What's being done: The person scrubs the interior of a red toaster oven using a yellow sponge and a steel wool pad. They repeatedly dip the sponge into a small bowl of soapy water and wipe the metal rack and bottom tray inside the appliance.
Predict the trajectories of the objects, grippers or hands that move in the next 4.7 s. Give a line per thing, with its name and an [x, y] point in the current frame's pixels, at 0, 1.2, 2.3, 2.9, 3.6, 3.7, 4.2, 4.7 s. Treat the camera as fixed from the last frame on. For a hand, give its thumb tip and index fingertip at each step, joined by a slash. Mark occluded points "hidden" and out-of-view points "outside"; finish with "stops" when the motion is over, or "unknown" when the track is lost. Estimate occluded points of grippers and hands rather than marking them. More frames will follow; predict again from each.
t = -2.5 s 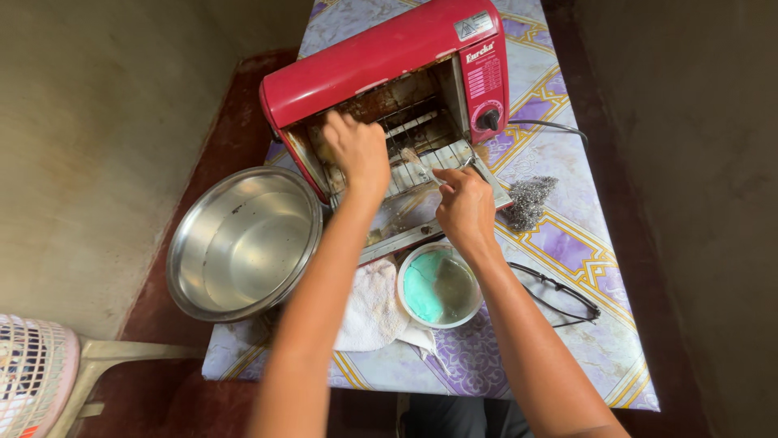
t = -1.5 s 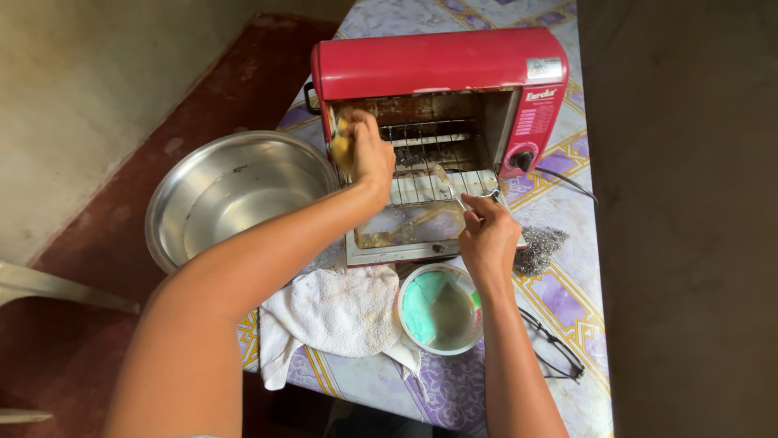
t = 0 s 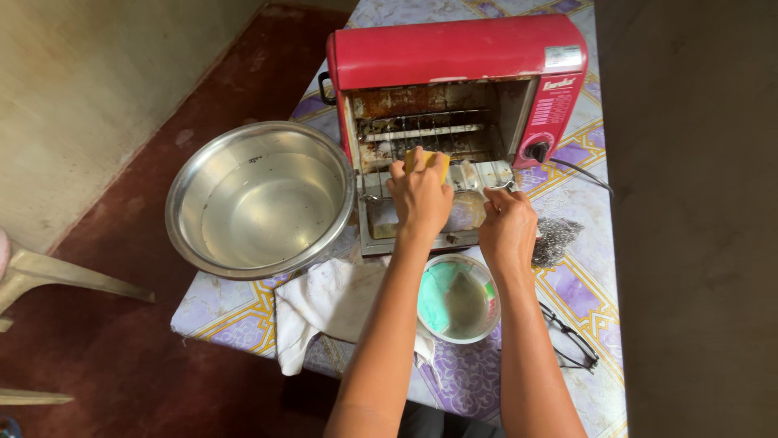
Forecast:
yellow sponge: [432, 165] [429, 137] [449, 165] [446, 155] [448, 166] [444, 163] [428, 157] [417, 153]
clear-handled toothbrush: [479, 185] [478, 196] [480, 198] [480, 199] [482, 199] [483, 200] [488, 203] [486, 216]
left hand: [443, 187]/[439, 156] [439, 153]/[434, 130] [448, 169]/[448, 160] [444, 168]/[438, 156] [449, 180]/[450, 169] [441, 177]/[439, 158] [428, 163]/[426, 147] [413, 164]/[412, 138]
right hand: [489, 206]/[487, 192] [496, 211]/[492, 196] [499, 214]/[492, 198] [497, 214]/[492, 199] [501, 215]/[496, 199] [502, 214]/[496, 197] [504, 211]/[496, 197] [495, 221]/[491, 212]

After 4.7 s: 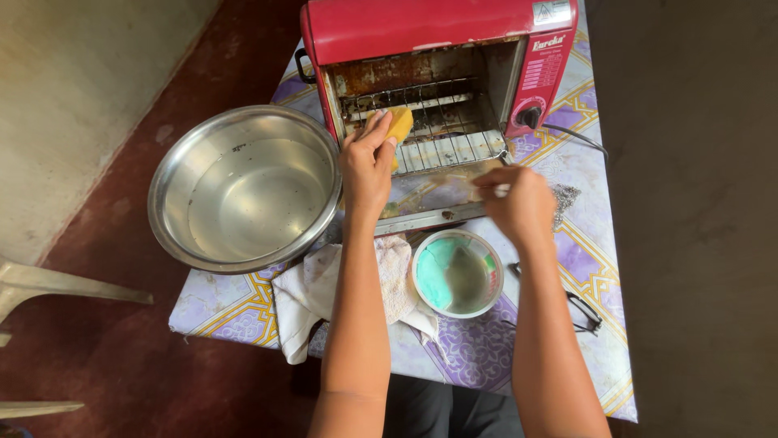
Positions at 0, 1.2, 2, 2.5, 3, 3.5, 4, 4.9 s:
yellow sponge: [394, 128] [415, 151] stops
clear-handled toothbrush: [474, 186] [513, 177] [513, 186] [512, 174] [501, 152] [504, 156] [503, 159] [503, 152]
left hand: [391, 139]/[387, 112] [423, 166]/[416, 140] stops
right hand: [483, 191]/[478, 181] [525, 184]/[518, 172] [532, 195]/[523, 178] [525, 178]/[520, 168] [523, 161]/[515, 152] [522, 167]/[514, 160] [519, 168]/[514, 162] [520, 161]/[513, 153]

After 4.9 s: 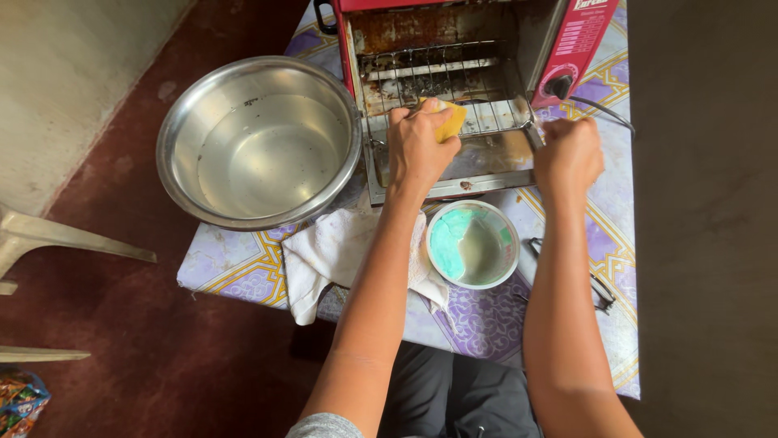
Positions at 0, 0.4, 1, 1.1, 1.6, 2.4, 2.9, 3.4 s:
clear-handled toothbrush: [539, 125] [542, 137] [541, 136] [543, 138] [558, 167] [518, 163] [523, 160] [520, 158]
right hand: [556, 136]/[549, 127] [559, 144]/[553, 135] [557, 142]/[550, 134] [557, 144]/[552, 135] [569, 170]/[562, 158] [522, 169]/[521, 155] [537, 169]/[533, 154] [532, 165]/[527, 150]

